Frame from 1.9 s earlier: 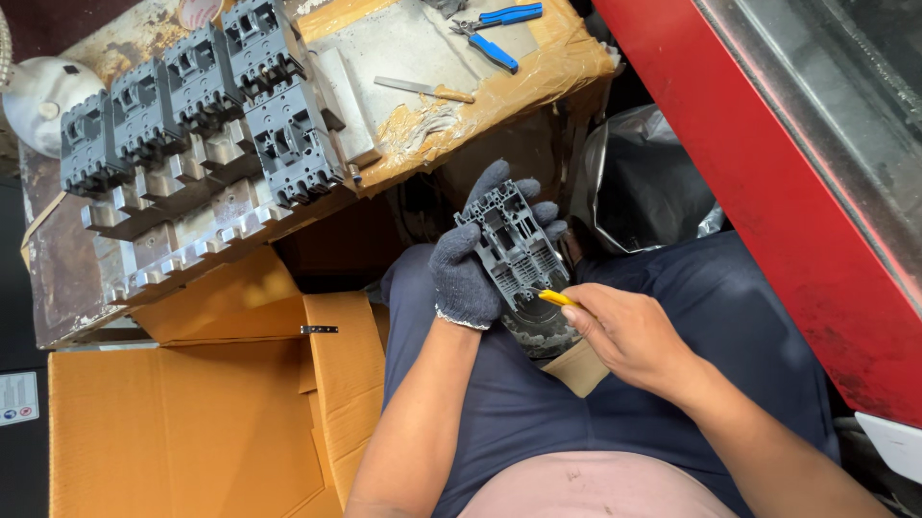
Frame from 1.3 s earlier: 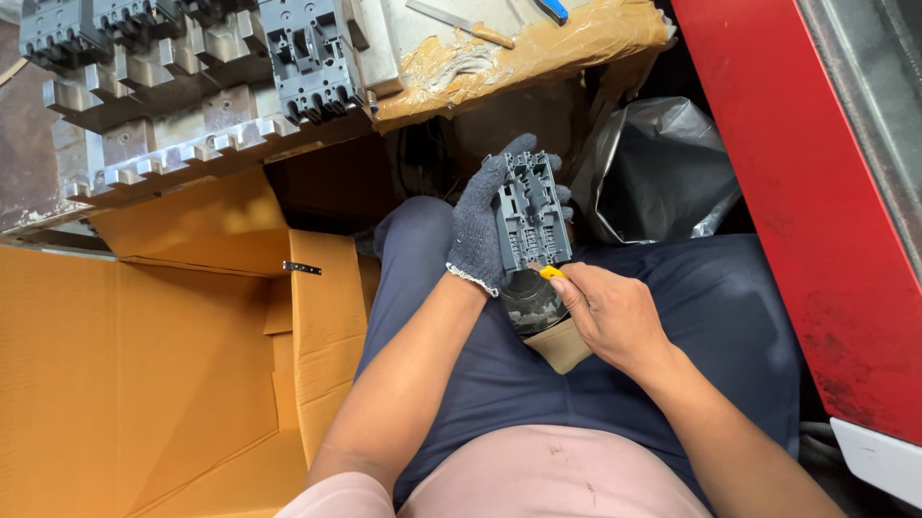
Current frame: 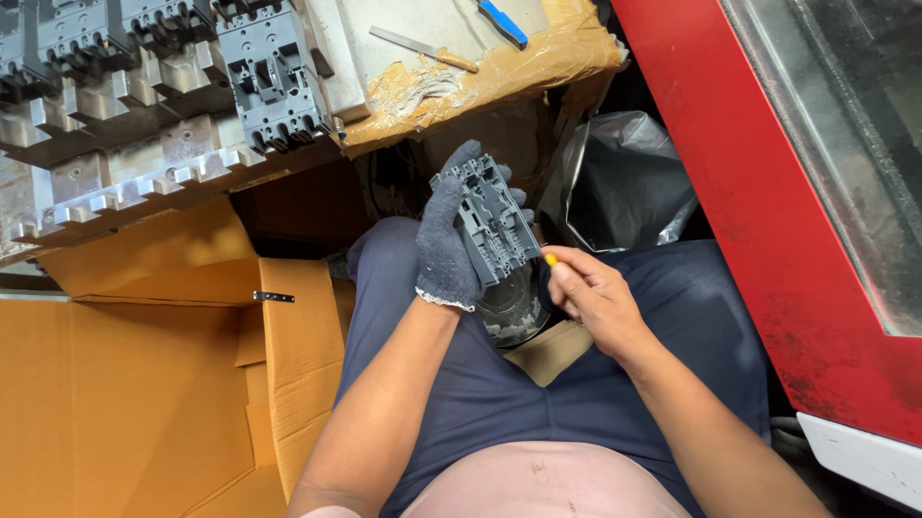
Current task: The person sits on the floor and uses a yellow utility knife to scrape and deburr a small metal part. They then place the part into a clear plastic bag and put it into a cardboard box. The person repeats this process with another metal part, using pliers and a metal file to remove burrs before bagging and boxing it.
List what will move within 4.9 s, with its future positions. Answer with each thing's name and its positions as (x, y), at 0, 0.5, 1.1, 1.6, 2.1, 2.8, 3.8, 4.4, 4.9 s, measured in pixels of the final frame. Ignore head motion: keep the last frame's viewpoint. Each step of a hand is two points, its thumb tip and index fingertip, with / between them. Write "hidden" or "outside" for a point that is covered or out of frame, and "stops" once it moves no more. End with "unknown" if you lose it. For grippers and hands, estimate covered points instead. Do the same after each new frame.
gray molded housing part: (488, 219) (489, 220) (492, 220) (505, 224) (513, 239) (595, 271) (28, 140) (36, 165) (36, 165)
yellow utility knife: (550, 259) (540, 275) (535, 275) (600, 272) (579, 299) (649, 262) (550, 274) (556, 268) (557, 269)
left hand: (453, 184)/(476, 152) (452, 183)/(477, 149) (455, 183)/(479, 149) (448, 193)/(500, 138) (459, 192)/(521, 151) (603, 312)/(573, 207) (65, 121)/(13, 97) outside (219, 53)/(158, 40)
right hand: (558, 267)/(540, 252) (543, 283)/(535, 261) (538, 284)/(533, 264) (567, 284)/(573, 250) (557, 288)/(560, 260) (614, 246)/(615, 243) (550, 286)/(548, 262) (557, 282)/(553, 255) (560, 280)/(558, 257)

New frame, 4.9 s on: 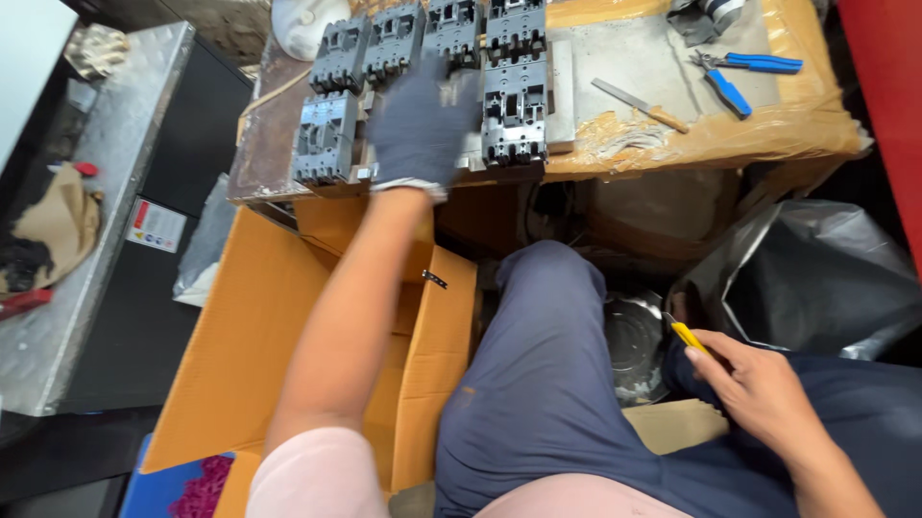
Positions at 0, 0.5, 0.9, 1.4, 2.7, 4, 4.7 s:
gray molded housing part: (516, 108) (678, 175) hidden hidden (678, 215) (714, 271) (706, 285)
yellow utility knife: (691, 341) (795, 288) (686, 97) stops
small clear plastic bag: hidden hidden hidden hidden (761, 301) (735, 323) (774, 312)
left hand: (474, 81)/(429, 63) (649, 215)/(627, 173) (688, 363)/(698, 333) (688, 356)/(701, 336) (662, 216)/(695, 210) (689, 268)/(721, 252) (683, 282)/(721, 281)
right hand: (692, 353)/(694, 331) (784, 282)/(784, 264) (758, 169)/(744, 161) (684, 236)/(687, 232) (809, 299)/(804, 291) (757, 299)/(746, 287) (822, 281)/(790, 291)

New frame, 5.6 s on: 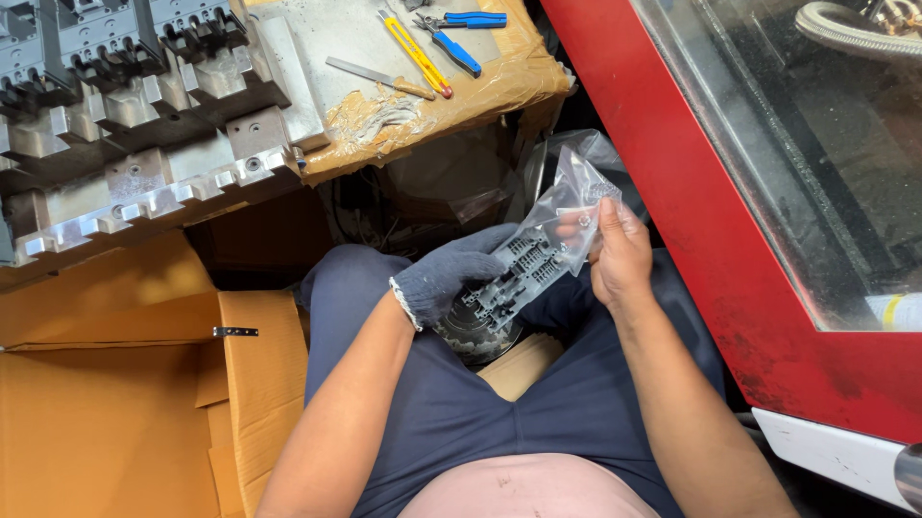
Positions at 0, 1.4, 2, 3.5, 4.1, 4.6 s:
gray molded housing part: (519, 273) (506, 245) (545, 240) (538, 236) (135, 358) (237, 347)
small clear plastic bag: (565, 219) (523, 213) (545, 237) (536, 234) (135, 357) (236, 348)
left hand: (504, 271)/(526, 235) (501, 240)/(502, 227) (507, 259)/(509, 240) (544, 260)/(538, 214) (152, 367)/(153, 365) (265, 324)/(267, 318)
right hand: (609, 201)/(585, 209) (522, 245)/(533, 244) (566, 220)/(575, 236) (529, 272)/(508, 252) (455, 304)/(454, 288) (457, 305)/(462, 287)

